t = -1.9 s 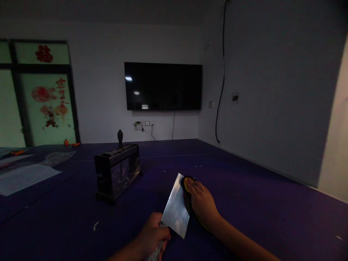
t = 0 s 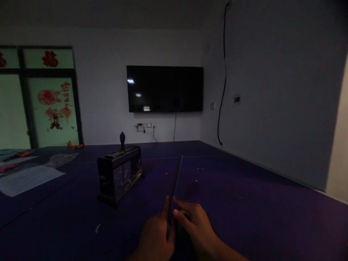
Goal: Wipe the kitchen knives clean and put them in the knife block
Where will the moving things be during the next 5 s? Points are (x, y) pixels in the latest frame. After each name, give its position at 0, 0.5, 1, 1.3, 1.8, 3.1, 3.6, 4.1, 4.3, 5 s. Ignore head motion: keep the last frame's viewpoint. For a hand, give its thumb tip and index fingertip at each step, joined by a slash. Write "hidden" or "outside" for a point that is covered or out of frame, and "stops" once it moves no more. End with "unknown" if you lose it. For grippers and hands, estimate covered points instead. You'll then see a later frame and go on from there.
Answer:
steel kitchen cleaver: (175, 191) (181, 188) (169, 198) (165, 198) stops
yellow and dark gray cleaning cloth: (182, 220) (192, 223) (186, 224) (196, 204) (186, 211) (177, 214) (177, 213) (177, 213) (178, 213) (179, 209)
left hand: (175, 226)/(175, 214) (178, 222)/(168, 207) (179, 227)/(178, 233) (175, 220)/(172, 229) (177, 226)/(175, 228) (178, 234)/(174, 233) (176, 228)/(171, 224) (177, 229)/(171, 223) (178, 230)/(171, 224) (179, 237)/(171, 227)
right hand: (174, 213)/(171, 202) (186, 195)/(179, 197) (178, 205)/(169, 209) (196, 188)/(194, 180) (191, 209)/(180, 201) (176, 226)/(166, 219) (177, 226)/(166, 217) (177, 226)/(165, 216) (178, 226)/(166, 216) (182, 216)/(171, 209)

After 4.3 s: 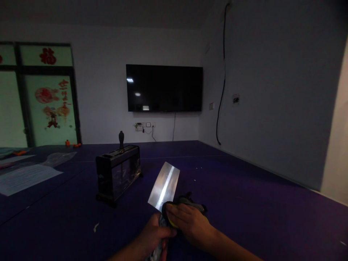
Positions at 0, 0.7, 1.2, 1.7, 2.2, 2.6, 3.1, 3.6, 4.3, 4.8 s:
yellow and dark gray cleaning cloth: (176, 212) (177, 208) (179, 206) (176, 213) (176, 215) (176, 215) (178, 207) (181, 203) (178, 208) (177, 210)
left hand: (176, 229)/(170, 222) (177, 235)/(170, 226) (177, 235)/(170, 227) (178, 235)/(172, 224) (179, 239)/(176, 231) (179, 238)/(175, 228) (179, 241)/(173, 225) (178, 241)/(170, 230) (179, 238)/(171, 225) (178, 239)/(171, 223)
right hand: (177, 225)/(165, 215) (181, 215)/(169, 208) (183, 210)/(172, 202) (177, 225)/(166, 214) (175, 226)/(166, 219) (174, 225)/(167, 221) (180, 213)/(171, 206) (187, 206)/(174, 196) (180, 214)/(170, 206) (179, 216)/(170, 210)

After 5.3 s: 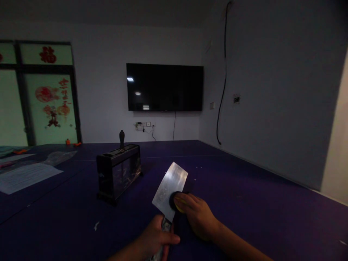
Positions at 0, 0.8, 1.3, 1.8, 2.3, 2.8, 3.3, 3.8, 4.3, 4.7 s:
yellow and dark gray cleaning cloth: (180, 205) (186, 196) (185, 198) (183, 203) (189, 190) (191, 189) (184, 197) (177, 207) (175, 212) (175, 211)
left hand: (179, 239)/(171, 226) (180, 242)/(171, 229) (180, 240)/(171, 228) (180, 239)/(171, 228) (182, 248)/(173, 233) (182, 248)/(173, 233) (180, 238)/(171, 228) (178, 238)/(171, 225) (182, 242)/(178, 223) (181, 244)/(174, 226)
right hand: (182, 209)/(173, 202) (192, 197)/(181, 187) (192, 200)/(178, 191) (187, 208)/(176, 198) (198, 196)/(185, 179) (200, 195)/(187, 178) (190, 205)/(177, 190) (182, 216)/(169, 206) (176, 228)/(164, 219) (177, 224)/(165, 215)

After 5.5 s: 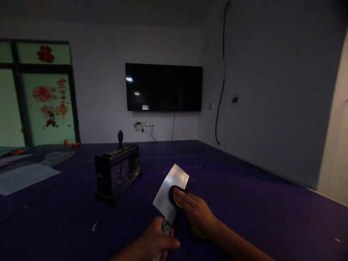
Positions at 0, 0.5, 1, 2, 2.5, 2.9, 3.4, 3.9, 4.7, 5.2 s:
yellow and dark gray cleaning cloth: (181, 202) (175, 209) (180, 204) (180, 201) (184, 198) (191, 190) (184, 197) (187, 193) (182, 199) (170, 217)
left hand: (181, 244)/(171, 231) (181, 244)/(172, 228) (182, 247)/(172, 230) (181, 248)/(172, 232) (182, 249)/(173, 234) (182, 251)/(173, 235) (183, 247)/(173, 233) (183, 250)/(173, 234) (181, 249)/(172, 235) unknown
right hand: (184, 207)/(172, 197) (177, 220)/(165, 210) (182, 211)/(170, 203) (184, 206)/(173, 198) (187, 201)/(176, 192) (197, 190)/(184, 179) (189, 200)/(175, 189) (191, 196)/(178, 187) (186, 203)/(174, 193) (167, 234)/(157, 224)

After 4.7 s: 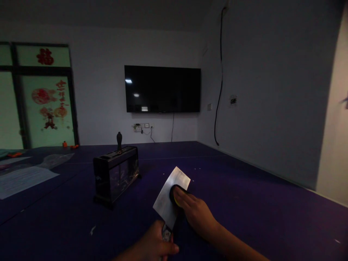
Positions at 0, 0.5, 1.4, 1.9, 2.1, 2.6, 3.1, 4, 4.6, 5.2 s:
steel kitchen cleaver: (170, 204) (171, 203) (174, 202) (173, 206) (174, 208) (174, 209) (174, 210) (174, 208) (176, 205) (176, 208)
yellow and dark gray cleaning cloth: (181, 201) (168, 220) (170, 218) (181, 207) (186, 200) (189, 192) (191, 191) (177, 208) (172, 213) (175, 209)
right hand: (185, 205)/(172, 195) (165, 237)/(155, 227) (172, 238)/(159, 224) (181, 211)/(169, 201) (189, 200)/(176, 190) (194, 194)/(183, 182) (196, 193)/(186, 179) (179, 214)/(167, 203) (174, 224)/(161, 213) (177, 218)/(164, 207)

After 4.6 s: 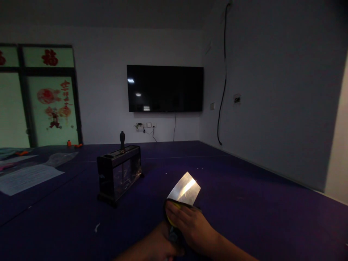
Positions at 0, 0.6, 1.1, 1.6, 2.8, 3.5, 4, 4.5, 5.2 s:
yellow and dark gray cleaning cloth: (176, 212) (179, 209) (184, 202) (177, 211) (187, 201) (180, 208) (190, 195) (182, 202) (193, 192)
right hand: (178, 224)/(164, 213) (181, 217)/(168, 206) (188, 206)/(175, 194) (179, 220)/(166, 210) (191, 203)/(177, 191) (183, 215)/(170, 203) (196, 195)/(184, 185) (187, 207)/(173, 195) (198, 192)/(187, 181)

